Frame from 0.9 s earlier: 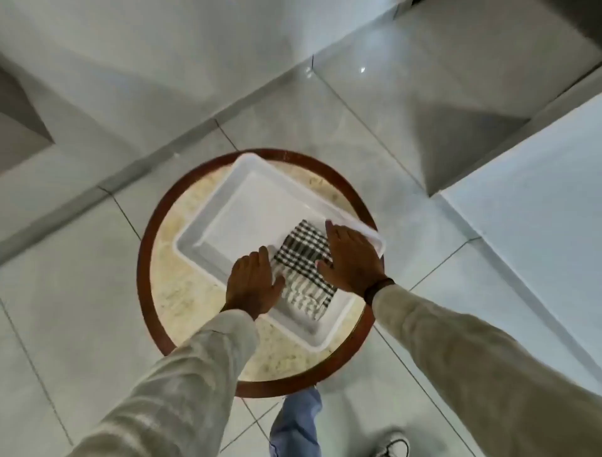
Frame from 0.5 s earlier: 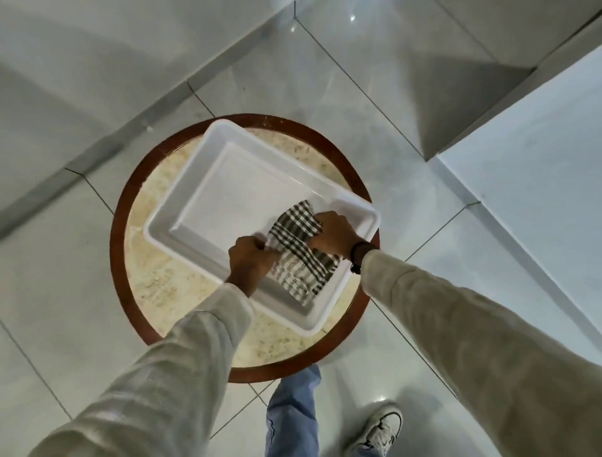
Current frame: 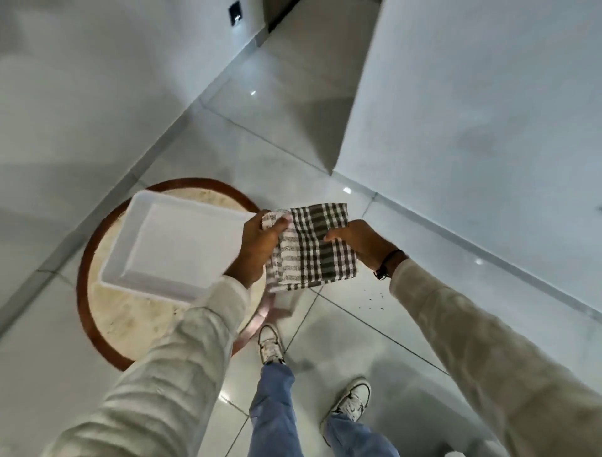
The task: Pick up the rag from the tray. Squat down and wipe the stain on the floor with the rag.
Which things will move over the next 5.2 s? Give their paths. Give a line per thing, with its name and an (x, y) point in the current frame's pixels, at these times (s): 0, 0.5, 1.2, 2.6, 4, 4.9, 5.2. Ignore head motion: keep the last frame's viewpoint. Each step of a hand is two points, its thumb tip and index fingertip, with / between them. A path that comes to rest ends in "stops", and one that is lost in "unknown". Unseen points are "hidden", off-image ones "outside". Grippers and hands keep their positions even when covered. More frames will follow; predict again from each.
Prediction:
black and white checkered rag: (309, 247) (421, 306) (389, 308) (384, 304) (374, 293) (374, 299) (376, 300)
left hand: (291, 222)/(287, 223) (411, 265)/(421, 284) (351, 283)/(352, 271) (344, 280)/(346, 267) (344, 280)/(346, 267) (344, 281)/(346, 268) (348, 283)/(348, 273)
right hand: (324, 241)/(324, 239) (418, 288)/(407, 288) (387, 303)/(398, 301) (374, 298)/(384, 289) (365, 288)/(371, 279) (367, 292)/(375, 283) (374, 293)/(382, 288)

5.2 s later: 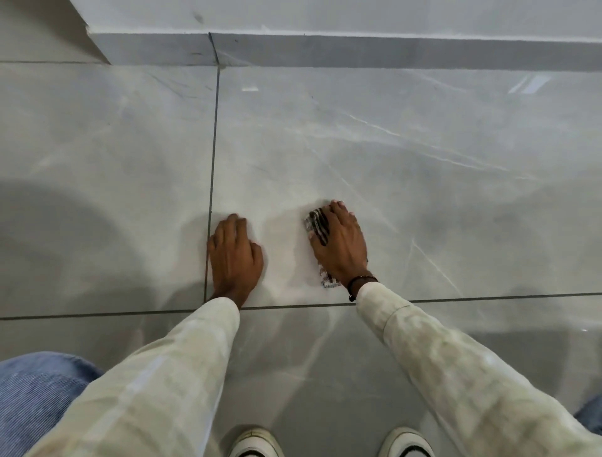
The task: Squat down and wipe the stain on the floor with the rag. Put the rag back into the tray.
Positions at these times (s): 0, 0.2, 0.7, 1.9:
black and white checkered rag: (327, 243) (330, 245) (373, 244) hidden
left hand: (250, 245)/(242, 226) (284, 233)/(282, 231) (351, 233)/(337, 228) unknown
right hand: (316, 234)/(325, 215) (329, 231)/(333, 234) (398, 219)/(399, 223) unknown

